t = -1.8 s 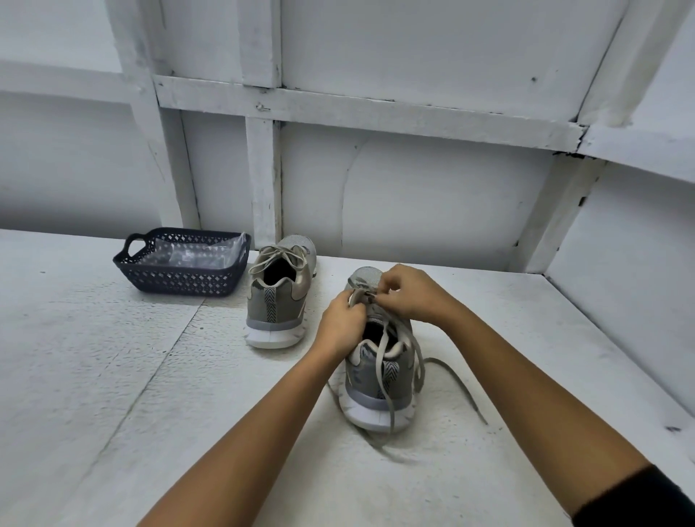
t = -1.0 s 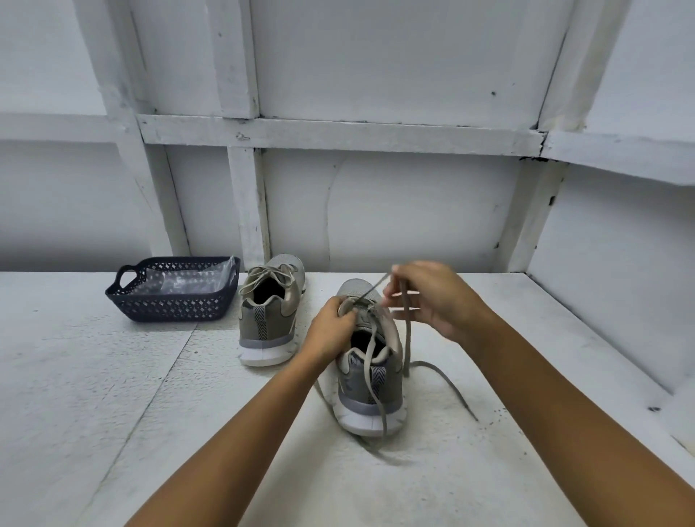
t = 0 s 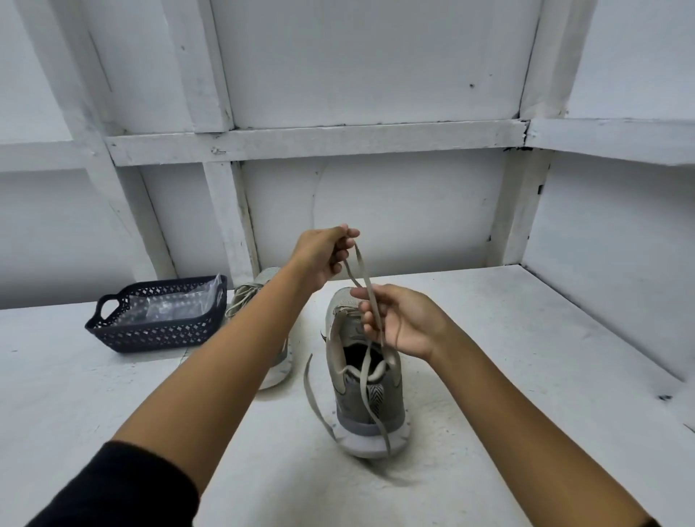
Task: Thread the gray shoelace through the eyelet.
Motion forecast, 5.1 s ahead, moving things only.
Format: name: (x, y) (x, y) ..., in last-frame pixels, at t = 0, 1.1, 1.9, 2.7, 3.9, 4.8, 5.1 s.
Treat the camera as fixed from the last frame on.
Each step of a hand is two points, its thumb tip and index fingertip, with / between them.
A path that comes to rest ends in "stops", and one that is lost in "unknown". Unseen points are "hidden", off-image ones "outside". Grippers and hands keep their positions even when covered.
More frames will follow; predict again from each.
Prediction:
gray shoelace: (367, 291) (373, 323) (374, 321) (369, 319) (356, 322) (333, 311) (332, 320)
left hand: (346, 229)/(359, 236) (362, 325)/(363, 319) (357, 326)/(355, 318) (361, 321)/(365, 325) (351, 306)/(345, 301) (288, 276)/(291, 285) (298, 292)/(299, 306)
right hand: (368, 289)/(350, 296) (378, 303)/(375, 296) (377, 306)/(379, 300) (371, 304)/(376, 330) (377, 308)/(383, 345) (379, 308)/(390, 343) (379, 308)/(380, 339)

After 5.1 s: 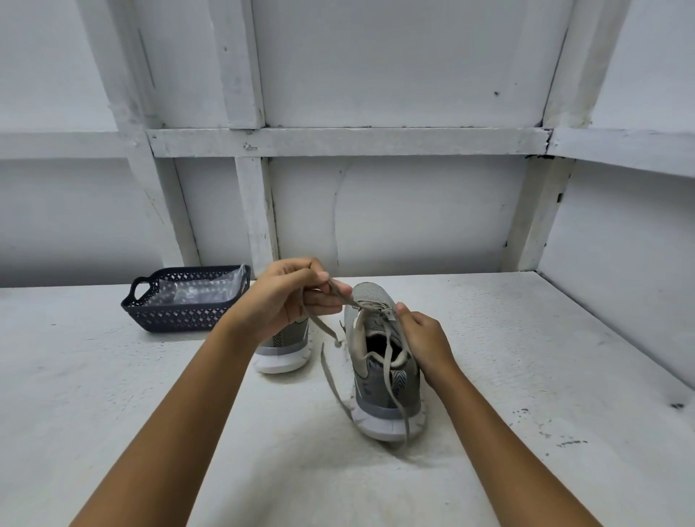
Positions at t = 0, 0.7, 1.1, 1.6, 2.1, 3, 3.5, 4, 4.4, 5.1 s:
gray shoelace: (358, 306) (381, 317) (384, 318) (384, 318) (378, 309) (368, 291) (377, 297) (358, 248) (350, 291) (356, 304)
left hand: (327, 279)/(329, 292) (375, 307)/(371, 308) (372, 318)/(361, 310) (392, 324)/(385, 337) (364, 300)/(385, 304) (346, 237)/(354, 238) (343, 255)/(366, 274) (340, 301)/(353, 300) (332, 295)/(334, 290) (350, 304)/(351, 299)
right hand: (398, 302)/(397, 332) (383, 306)/(385, 311) (399, 311)/(398, 312) (394, 310)/(385, 312) (396, 313)/(386, 322) (386, 305)/(369, 307) (365, 243)/(358, 261) (384, 201)/(371, 210) (361, 292)/(377, 302) (369, 318)/(366, 317)

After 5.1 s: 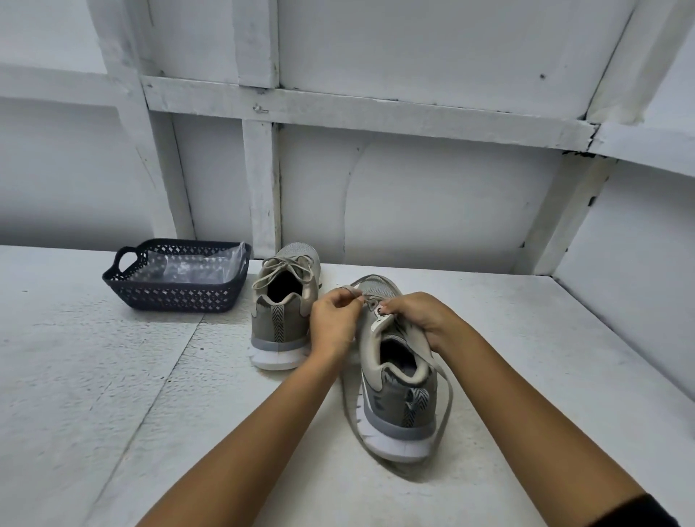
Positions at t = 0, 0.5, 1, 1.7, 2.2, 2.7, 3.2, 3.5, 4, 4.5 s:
gray shoelace: (368, 300) (371, 300) (373, 301) (376, 303) (415, 304) (380, 303) (403, 317) (380, 308) (408, 331) (424, 299)
left hand: (361, 299)/(364, 294) (364, 300)/(369, 295) (368, 304)/(374, 303) (380, 308)/(381, 302) (372, 304)/(377, 295) (369, 305)/(379, 300) (373, 306)/(382, 303) (371, 306)/(382, 304) (372, 305)/(377, 305) (379, 300)/(364, 289)
right hand: (380, 316)/(376, 314) (380, 316)/(377, 313) (379, 312)/(375, 313) (384, 305)/(381, 306) (439, 254)/(441, 256) (379, 301)/(383, 312) (395, 302)/(399, 314) (385, 309)/(391, 304) (414, 340)/(410, 350) (429, 253)/(423, 265)

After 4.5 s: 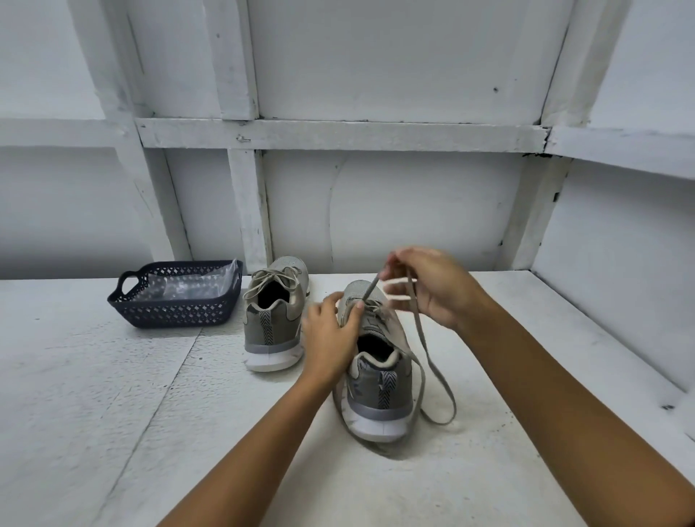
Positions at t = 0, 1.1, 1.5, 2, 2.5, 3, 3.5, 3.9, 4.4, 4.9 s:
gray shoelace: (391, 293) (380, 274) (408, 309) (388, 307) (388, 305) (388, 304) (382, 306) (377, 307) (366, 292) (377, 303)
left hand: (357, 300)/(345, 292) (365, 219)/(372, 224) (405, 297)/(374, 306) (366, 319)/(374, 317) (369, 321)/(374, 311) (366, 323)/(375, 313) (371, 311)/(383, 317) (375, 315)/(383, 323) (316, 248)/(320, 249) (369, 298)/(360, 284)
right hand: (392, 253)/(387, 263) (383, 309)/(373, 312) (412, 284)/(406, 284) (392, 301)/(395, 300) (388, 300)/(391, 302) (387, 302)/(391, 302) (383, 308)/(389, 314) (382, 294)/(376, 318) (385, 303)/(379, 303) (384, 302)/(378, 314)

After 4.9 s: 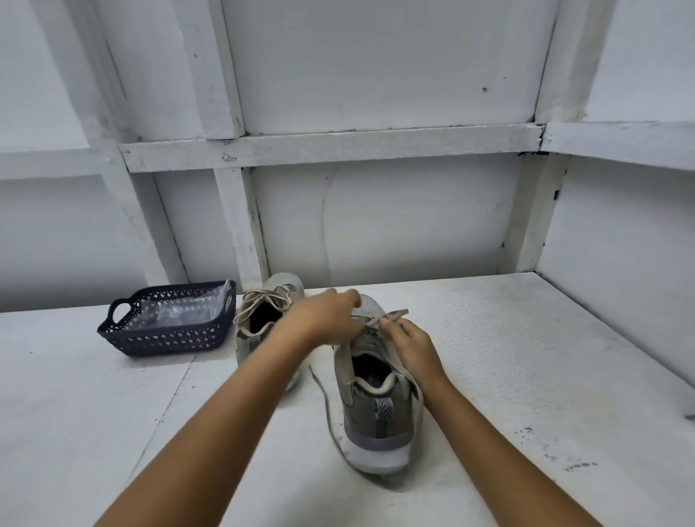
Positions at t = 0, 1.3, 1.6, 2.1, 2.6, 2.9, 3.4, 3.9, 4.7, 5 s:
gray shoelace: (372, 321) (369, 343) (393, 356) (392, 362) (364, 325) (363, 316) (350, 312) (341, 321) (347, 319) (350, 318)
left hand: (363, 316)/(354, 301) (348, 348)/(376, 350) (384, 349)/(395, 341) (378, 319)/(368, 322) (348, 289)/(356, 309) (361, 303)/(377, 320) (332, 362)/(339, 359) (318, 312)/(319, 311) (342, 319)/(344, 316) (343, 318)/(345, 317)
right hand: (381, 319)/(375, 332) (395, 321)/(381, 334) (429, 332)/(421, 357) (428, 337)/(421, 367) (365, 307)/(367, 328) (366, 232)/(357, 243) (403, 221)/(391, 221) (336, 304)/(363, 327) (361, 337)/(355, 335) (361, 335)/(356, 333)

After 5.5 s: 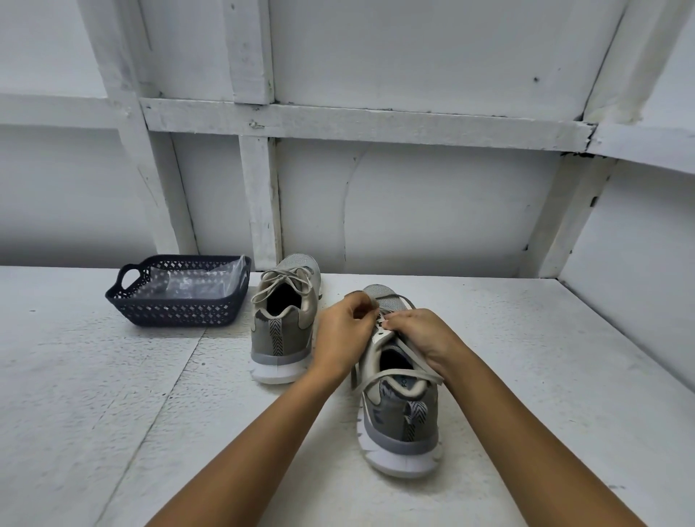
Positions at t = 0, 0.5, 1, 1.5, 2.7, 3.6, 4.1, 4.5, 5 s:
gray shoelace: (380, 313) (381, 308) (396, 310) (384, 319) (388, 327) (422, 279) (409, 284) (424, 322) (410, 319)
left hand: (373, 310)/(377, 308) (392, 307)/(385, 343) (372, 305)/(386, 323) (369, 307)/(385, 327) (366, 308)/(383, 325) (431, 290)/(443, 305) (398, 220)/(413, 234) (405, 290)/(382, 306) (393, 325)/(394, 331)
right hand: (382, 327)/(379, 328) (377, 318)/(378, 330) (429, 276)/(423, 286) (378, 317)/(389, 325) (384, 329)/(387, 336) (424, 213)/(416, 212) (408, 302)/(396, 304) (436, 300)/(427, 298) (416, 313)/(416, 310)

